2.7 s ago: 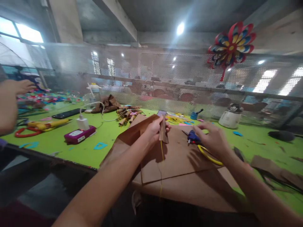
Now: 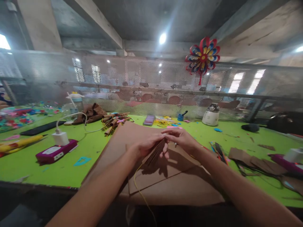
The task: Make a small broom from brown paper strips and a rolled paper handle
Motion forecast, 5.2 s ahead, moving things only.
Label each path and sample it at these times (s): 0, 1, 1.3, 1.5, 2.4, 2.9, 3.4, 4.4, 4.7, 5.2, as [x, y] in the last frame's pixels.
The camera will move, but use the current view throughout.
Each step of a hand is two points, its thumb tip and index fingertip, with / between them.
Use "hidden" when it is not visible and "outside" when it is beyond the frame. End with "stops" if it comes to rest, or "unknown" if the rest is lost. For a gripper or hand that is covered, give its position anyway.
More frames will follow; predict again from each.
folded brown paper bundle with yellow string: [155, 153] [162, 153] [161, 149] [161, 150] [162, 153] [158, 159] [160, 157] [161, 151] [174, 126] [165, 131]
left hand: [166, 137]/[169, 144] [173, 143]/[173, 147] [169, 140]/[169, 147] [170, 141]/[169, 149] [174, 146]/[173, 155] [175, 152]/[174, 157] [174, 157]/[174, 157] [168, 142]/[168, 146] [159, 126]/[160, 129] [165, 131]/[166, 137]
right hand: [166, 138]/[161, 136] [171, 138]/[169, 139] [172, 135]/[168, 133] [172, 139]/[168, 132] [176, 150]/[169, 144] [176, 154]/[172, 150] [176, 152]/[174, 151] [172, 149]/[171, 150] [178, 131]/[181, 133] [168, 136]/[171, 140]

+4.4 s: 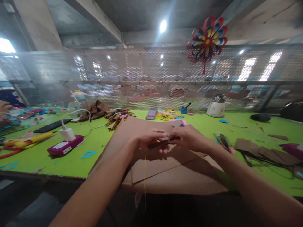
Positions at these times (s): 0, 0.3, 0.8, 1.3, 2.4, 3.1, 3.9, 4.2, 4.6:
folded brown paper bundle with yellow string: [161, 143] [175, 118] [165, 124] [162, 126] [170, 135] [167, 133] [166, 132] [159, 129] [152, 129]
left hand: [168, 134]/[169, 138] [158, 118]/[159, 122] [165, 123]/[166, 129] [167, 129]/[168, 129] [174, 135]/[176, 135] [172, 131]/[173, 137] [168, 130]/[170, 135] [161, 128]/[163, 130] [153, 125]/[156, 126]
right hand: [172, 141]/[171, 142] [178, 122]/[182, 125] [168, 128]/[172, 132] [165, 130]/[168, 135] [172, 126]/[174, 115] [172, 127]/[172, 121] [175, 121]/[174, 123] [171, 108]/[171, 109] [162, 106]/[162, 105]

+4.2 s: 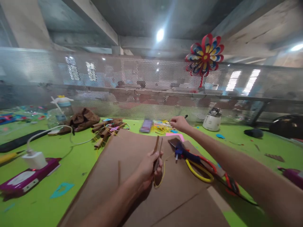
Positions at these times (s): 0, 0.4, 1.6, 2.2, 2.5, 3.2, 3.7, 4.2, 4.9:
folded brown paper bundle with yellow string: [158, 153] [149, 152] [150, 153] [150, 147] [144, 146] [159, 156] [166, 161] [169, 159] [167, 154]
length of yellow string: [164, 127] [160, 128] [178, 105] [157, 182] outside [153, 198] [155, 200] [155, 197] [150, 191]
left hand: [160, 152]/[162, 154] [150, 147]/[154, 148] [151, 148]/[154, 149] [151, 145]/[154, 146] [146, 143]/[149, 144] [163, 154]/[165, 159] [167, 160]/[172, 166] [171, 159]/[176, 166] [167, 155]/[172, 161]
right hand: [170, 124]/[170, 125] [160, 119]/[160, 118] [191, 66]/[189, 71] [175, 190]/[172, 189] outside [162, 157]/[166, 161] [176, 150]/[176, 151] [175, 142]/[173, 141] [183, 135]/[181, 136]

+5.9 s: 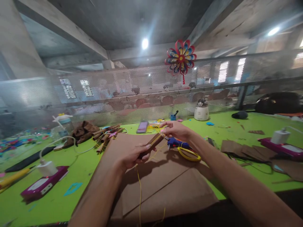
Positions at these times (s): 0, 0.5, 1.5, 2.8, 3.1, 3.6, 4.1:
folded brown paper bundle with yellow string: [151, 145] [152, 147] [139, 136] [140, 142] [146, 143] [155, 146] [155, 147]
length of yellow string: [139, 178] [139, 179] [138, 177] [142, 181] [146, 181] stops
left hand: [151, 146]/[156, 151] [151, 148]/[156, 154] [141, 136]/[146, 139] [142, 141]/[145, 143] [148, 142]/[151, 145] [158, 146]/[161, 151] [157, 148]/[161, 151]
right hand: [162, 134]/[160, 130] [167, 142]/[157, 136] [172, 131]/[170, 135] unknown

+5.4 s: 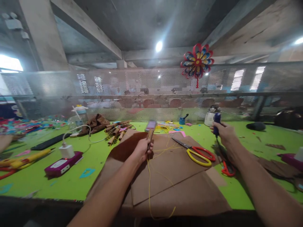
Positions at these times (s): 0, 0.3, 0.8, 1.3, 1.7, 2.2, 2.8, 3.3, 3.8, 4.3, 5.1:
folded brown paper bundle with yellow string: [150, 139] [156, 142] [157, 140] [159, 141] stops
blue hot glue gun: hidden [194, 126] [180, 132] [180, 131] [181, 131] [180, 132] [180, 133] [181, 131] [180, 132] [182, 131] [183, 129]
left hand: [152, 140]/[153, 141] [158, 141]/[159, 142] [159, 141]/[162, 141] [161, 141]/[164, 142] stops

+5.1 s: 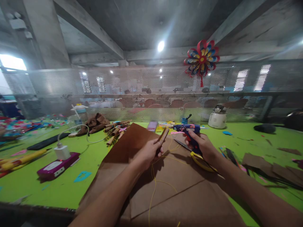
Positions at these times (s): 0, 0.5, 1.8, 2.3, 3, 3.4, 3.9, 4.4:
blue hot glue gun: [190, 131] [189, 133] [185, 137] [189, 133] [186, 136] [184, 138] stops
right hand: [189, 131]/[184, 137] [187, 132]/[183, 139] [184, 136]/[185, 146] [188, 133]/[186, 140] [185, 135]/[188, 147] [183, 139]/[189, 150] [184, 138]/[187, 149] [183, 140]/[185, 151]

